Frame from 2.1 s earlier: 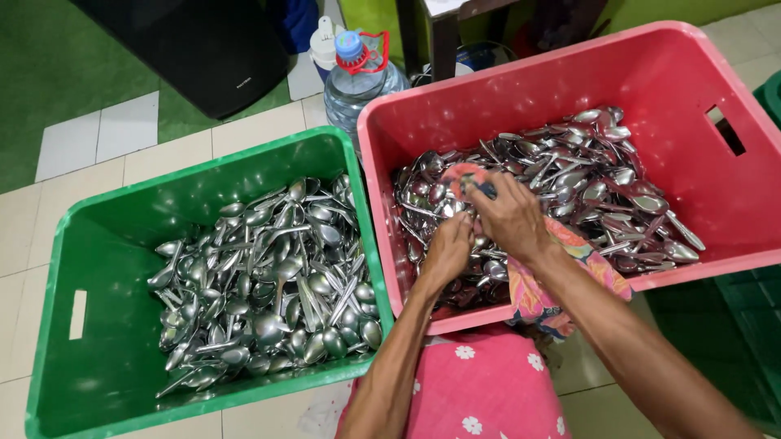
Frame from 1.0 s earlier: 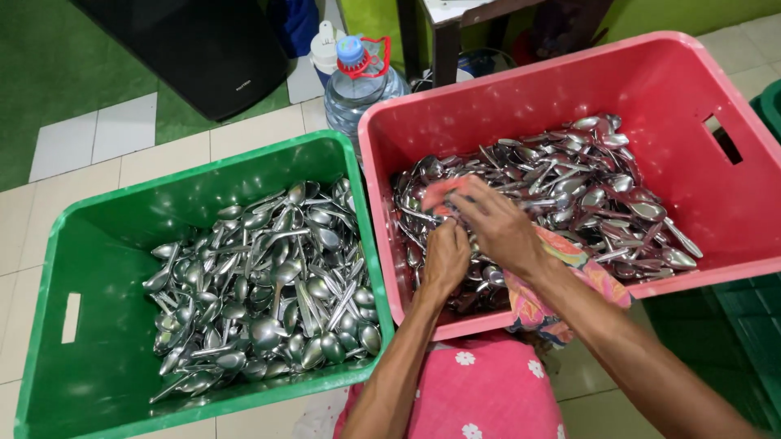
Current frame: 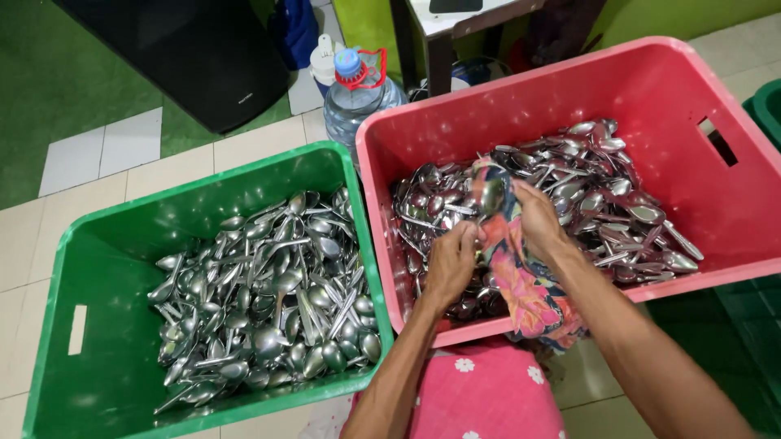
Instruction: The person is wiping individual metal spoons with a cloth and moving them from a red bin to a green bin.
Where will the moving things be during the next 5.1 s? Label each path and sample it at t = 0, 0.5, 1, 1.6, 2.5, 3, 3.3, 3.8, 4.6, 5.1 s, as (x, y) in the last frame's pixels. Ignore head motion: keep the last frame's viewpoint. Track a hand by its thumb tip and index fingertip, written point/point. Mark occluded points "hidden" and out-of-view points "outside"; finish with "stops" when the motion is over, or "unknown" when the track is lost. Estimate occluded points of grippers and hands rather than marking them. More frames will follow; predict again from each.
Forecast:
floral cloth: (522, 274) (530, 275) (533, 283) (524, 284) (520, 286) (521, 287) (550, 276) (557, 277) (537, 273) (565, 269)
metal spoon: (486, 210) (473, 209) (500, 193) (486, 228) (494, 220) (449, 226) (455, 214) (435, 208) hidden hidden
left hand: (474, 230)/(485, 240) (466, 228)/(477, 217) (495, 224)/(486, 198) (458, 185)/(455, 179) (464, 176)/(482, 190) (398, 181)/(423, 197) (450, 176)/(469, 188) (405, 178)/(429, 183) (367, 124)/(388, 138) (428, 179)/(414, 167)
right hand: (518, 188)/(501, 187) (516, 170)/(502, 179) (486, 193)/(494, 194) (468, 210)/(475, 222) (478, 205)/(488, 222) (489, 204)/(488, 233) (456, 222)/(451, 197) (467, 242)/(458, 229) (482, 213)/(483, 223) (563, 199)/(574, 177)

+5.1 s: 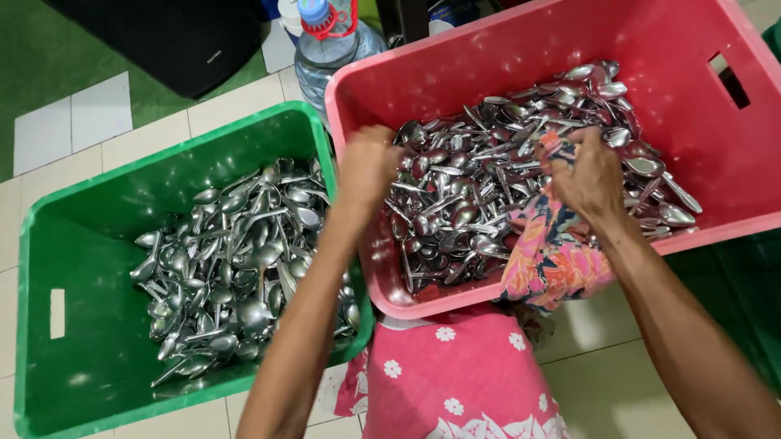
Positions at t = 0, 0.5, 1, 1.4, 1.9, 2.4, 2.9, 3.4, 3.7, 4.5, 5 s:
floral cloth: (549, 241) (549, 245) (540, 247) (524, 260) (531, 272) (531, 265) (528, 269) (508, 275) (518, 238) (521, 242) (514, 264)
metal spoon: hidden hidden (464, 204) (449, 212) (441, 230) (421, 229) (434, 220) (422, 154) (445, 164) (457, 200) (459, 194)
left hand: (403, 154)/(389, 142) (467, 218)/(465, 224) (474, 211)/(468, 209) (454, 191)/(455, 200) (443, 216)/(445, 225) (423, 213)/(428, 219) (441, 205)/(441, 217) (448, 169)/(465, 169) (439, 181)/(456, 189) (446, 198)/(460, 206) (451, 203)/(463, 210)
right hand: (546, 167)/(557, 143) (558, 173)/(567, 154) (533, 169)/(534, 153) (479, 189)/(454, 164) (470, 183)/(469, 178) (493, 174)/(488, 173) (492, 191)/(470, 172) (468, 207)/(461, 179) (519, 139)/(525, 116) (532, 144)/(524, 152) (475, 186)/(469, 175)

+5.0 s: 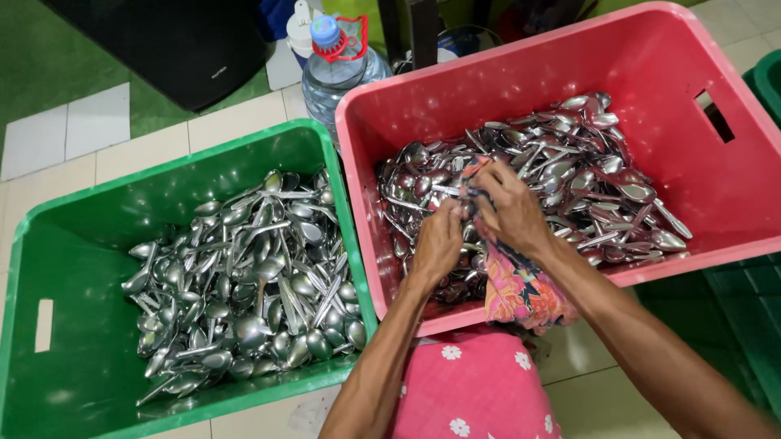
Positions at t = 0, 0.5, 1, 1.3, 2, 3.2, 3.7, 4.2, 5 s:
floral cloth: (516, 274) (514, 271) (506, 259) (508, 262) (506, 280) (527, 269) (497, 293) (503, 268) (541, 245)
metal spoon: (464, 205) (470, 207) (477, 189) (479, 182) (423, 223) (429, 197) (426, 225) (429, 172) (375, 178)
left hand: (456, 213)/(467, 221) (464, 222)/(474, 232) (465, 210)/(479, 223) (477, 206)/(472, 244) (380, 157)/(399, 159) (419, 179)/(437, 170) (398, 173)/(422, 177) (429, 185)/(448, 184) (375, 203)/(392, 187)
right hand: (479, 198)/(474, 187) (483, 182)/(476, 177) (499, 161)/(489, 184) (476, 184)/(483, 193) (447, 247)/(457, 257) (448, 224)/(437, 209) (455, 259)/(458, 265) (486, 202)/(475, 206) (574, 162)/(570, 146)

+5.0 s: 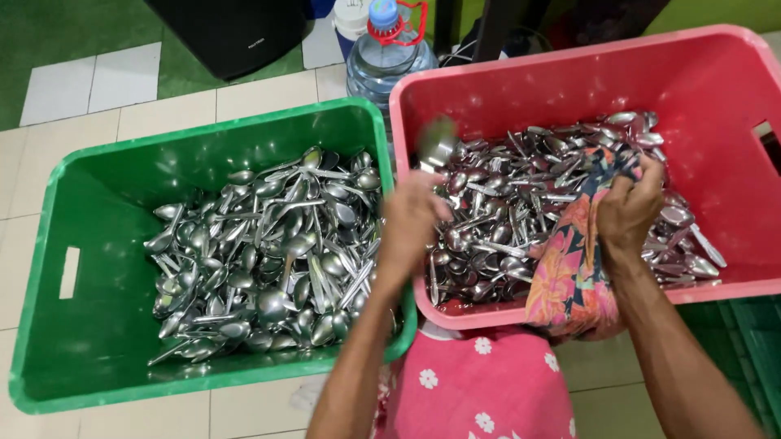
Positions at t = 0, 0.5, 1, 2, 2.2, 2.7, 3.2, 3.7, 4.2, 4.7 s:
floral cloth: (578, 254) (607, 247) (600, 254) (587, 263) (567, 268) (542, 269) (540, 269) (541, 259) (538, 277) (532, 278)
metal spoon: hidden hidden hidden (472, 196) (488, 182) (506, 212) (506, 212) (503, 199) (484, 198) (491, 210)
left hand: (428, 189)/(447, 176) (465, 205)/(460, 198) (466, 217)/(463, 219) (475, 219)/(471, 216) (474, 211)/(483, 216) (498, 230)/(499, 238) (492, 226)/(501, 238) (479, 218)/(491, 230) (478, 216)/(489, 212) (492, 221)/(501, 240)
right hand: (627, 176)/(626, 159) (678, 134)/(686, 137) (614, 178)/(621, 153) (596, 181)/(585, 153) (554, 172)/(551, 151) (539, 173)/(533, 164) (541, 178)/(535, 166) (564, 173)/(567, 158) (520, 180)/(528, 172) (514, 191)/(521, 190)

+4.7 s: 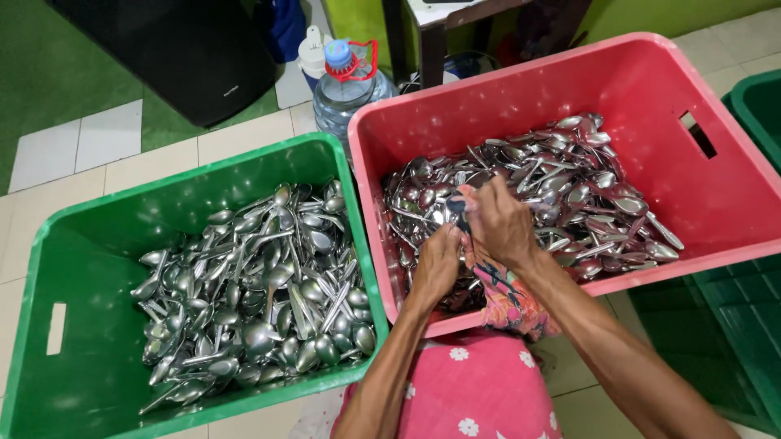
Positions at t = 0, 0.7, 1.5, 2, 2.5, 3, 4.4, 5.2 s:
floral cloth: (503, 283) (501, 250) (510, 270) (504, 291) (489, 284) (493, 300) (493, 281) (488, 290)
metal spoon: (454, 222) (472, 211) (474, 190) (441, 222) (441, 243) (428, 216) (459, 203) (442, 210)
left hand: (454, 233)/(465, 250) (466, 222)/(482, 238) (459, 196)/(446, 198) (409, 172)/(426, 173) (410, 178)/(428, 168) (421, 183)/(435, 170) (465, 207)/(467, 194) (442, 190)/(446, 177)
right hand: (475, 202)/(480, 200) (494, 182)/(488, 186) (477, 190)/(494, 221) (440, 241)/(448, 247) (455, 198)/(435, 166) (432, 239)/(434, 215) (474, 196)/(470, 202) (452, 223)/(451, 212)

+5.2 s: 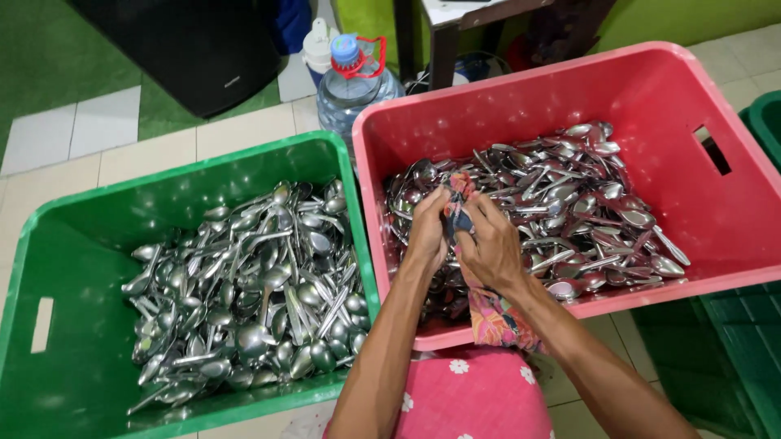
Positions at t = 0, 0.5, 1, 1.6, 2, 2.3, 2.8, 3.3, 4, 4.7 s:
floral cloth: (493, 299) (487, 286) (486, 291) (508, 282) (513, 272) (513, 280) (511, 269) (499, 280) (561, 239) (499, 301)
metal spoon: (449, 213) (446, 195) (439, 193) (463, 200) (475, 202) (463, 208) (463, 180) (494, 183) (437, 226) (434, 242)
left hand: (450, 193)/(454, 179) (435, 176)/(440, 155) (428, 189)/(440, 189) (458, 209)/(474, 213) (463, 211)/(475, 229) (463, 221)/(470, 219) (454, 203)/(466, 197) (455, 190)/(442, 180) (421, 177)/(451, 174) (412, 180)/(436, 173)
right hand: (459, 227)/(459, 216) (455, 209)/(446, 224) (438, 237)/(445, 245) (476, 196)/(469, 175) (512, 177)/(510, 159) (480, 200)/(470, 174) (515, 188)/(510, 178) (488, 190)/(484, 210) (596, 147)/(582, 178) (441, 228)/(442, 240)

